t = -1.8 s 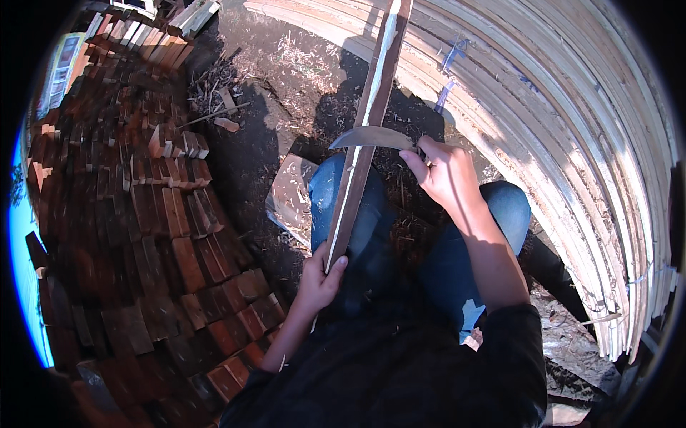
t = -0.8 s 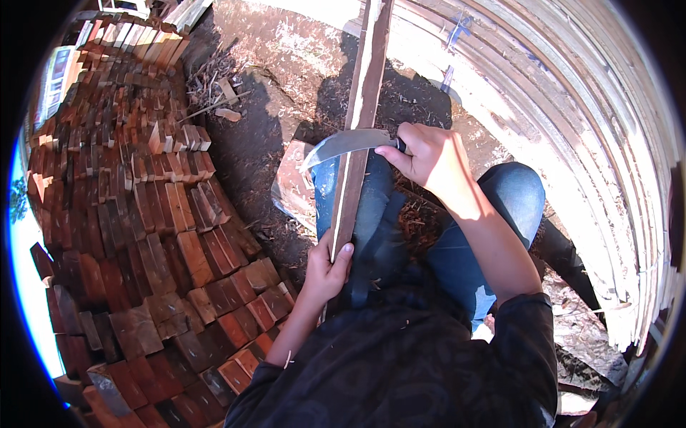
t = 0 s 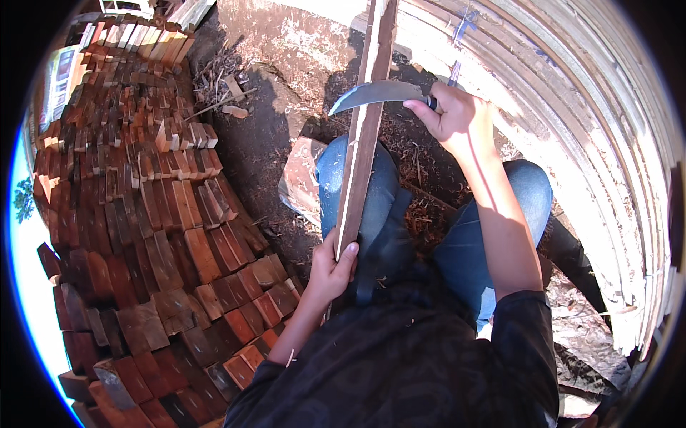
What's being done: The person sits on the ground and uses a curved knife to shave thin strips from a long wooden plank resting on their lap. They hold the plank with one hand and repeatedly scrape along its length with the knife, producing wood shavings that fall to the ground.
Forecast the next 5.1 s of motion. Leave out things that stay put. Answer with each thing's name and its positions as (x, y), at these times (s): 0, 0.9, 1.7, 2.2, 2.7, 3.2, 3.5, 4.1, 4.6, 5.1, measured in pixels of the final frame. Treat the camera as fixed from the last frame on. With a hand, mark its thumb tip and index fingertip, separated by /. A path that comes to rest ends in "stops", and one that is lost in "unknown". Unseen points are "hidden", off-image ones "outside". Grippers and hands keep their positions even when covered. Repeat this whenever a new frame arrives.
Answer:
long wooden plank: (367, 120) (370, 112) (363, 110) (370, 97) (400, 82) (401, 94) (402, 89) (397, 92) stops
curved knife: (388, 92) (397, 48) (364, 98) (417, 105) (402, 136) (402, 130) (417, 103) (406, 99) (386, 125) (397, 98)
left hand: (355, 242)/(355, 234) (355, 243)/(356, 232) (354, 242)/(354, 239) (351, 245)/(345, 246) (361, 253)/(349, 245) (361, 255)/(352, 249) (361, 253)/(352, 246) stops
right hand: (402, 105)/(442, 111) (413, 61)/(450, 69) (385, 113)/(413, 105) (445, 126)/(452, 120) (419, 150)/(444, 146) (419, 136)/(445, 128) (431, 109)/(466, 103) (422, 104)/(459, 96) (405, 138)/(439, 130) (416, 106)/(455, 100)

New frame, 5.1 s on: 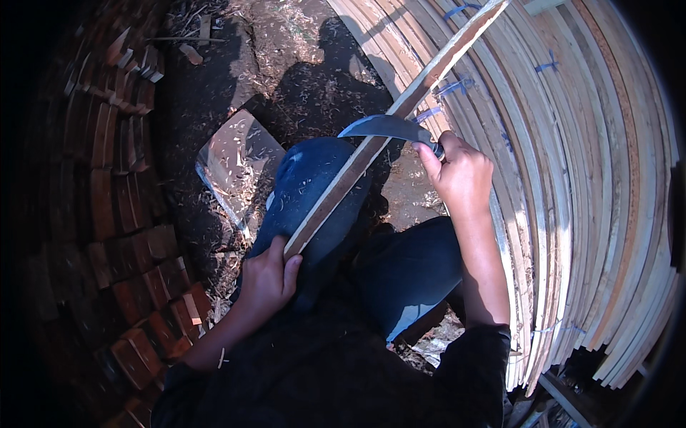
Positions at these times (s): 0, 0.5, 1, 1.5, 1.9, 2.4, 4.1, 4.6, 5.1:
long wooden plank: (393, 120) (408, 115) (396, 127) (390, 130) (395, 126) stops
curved knife: (398, 128) (411, 126) (395, 175) (398, 165) (407, 162) (401, 164) (438, 107) (421, 109) (398, 119)
right hand: (414, 144)/(444, 154) (424, 146)/(456, 162) (410, 192)/(442, 206) (410, 180)/(447, 186) (421, 174)/(448, 178) (407, 183)/(432, 193) (447, 123)/(476, 141) (428, 136)/(459, 148) (414, 132)/(452, 137)

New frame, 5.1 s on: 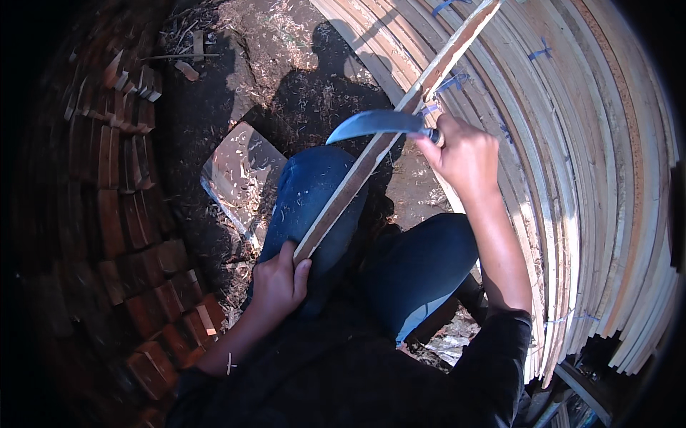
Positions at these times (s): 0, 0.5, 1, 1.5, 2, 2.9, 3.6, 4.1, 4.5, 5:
long wooden plank: (391, 128) (393, 122) (398, 113) (386, 113) (396, 108) (383, 115) (392, 149) (400, 152) stops
curved knife: (390, 122) (412, 150) (439, 109) (422, 82) (391, 127) (435, 164) (418, 170) (407, 176) (401, 184) (408, 177)
left hand: (306, 261)/(295, 248) (304, 259)/(293, 249) (304, 256)/(294, 243) (302, 257)/(291, 246) (301, 257)/(292, 245) (284, 283)/(267, 258) (302, 281)/(281, 273) stops
right hand: (406, 134)/(446, 135) (410, 165)/(437, 167) (450, 131)/(476, 143) (432, 104)/(459, 121) (415, 140)/(449, 142) (424, 202)/(426, 189) (433, 219)/(434, 197) (437, 218)/(436, 197) (429, 230)/(428, 208) (442, 222)/(443, 198)

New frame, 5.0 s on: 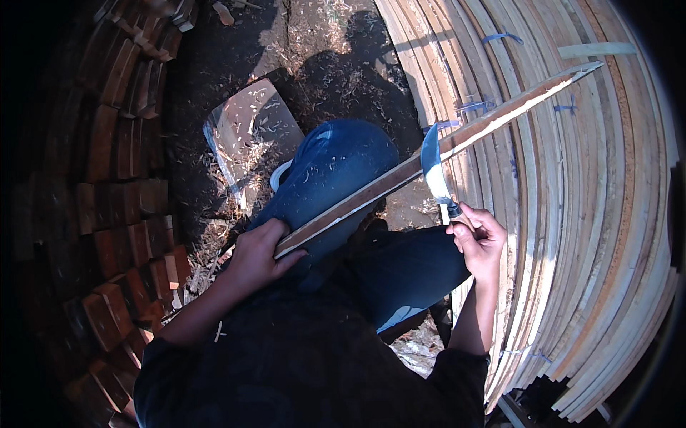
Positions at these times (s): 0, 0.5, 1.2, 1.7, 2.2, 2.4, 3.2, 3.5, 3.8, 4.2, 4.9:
curved knife: (434, 177) (450, 172) (452, 172) (499, 160) (496, 156) (448, 168) (467, 158) (512, 158) (516, 155) (456, 165) (377, 213)
right hand: (454, 226)/(461, 204) (457, 221)/(464, 203) (465, 217)/(469, 200) (492, 206)/(501, 187) (489, 207)/(498, 188) (463, 215)/(465, 198) (478, 208)/(480, 191) (498, 201)/(505, 184) (477, 209)/(481, 190) (469, 214)/(475, 193) (427, 230)/(425, 210)

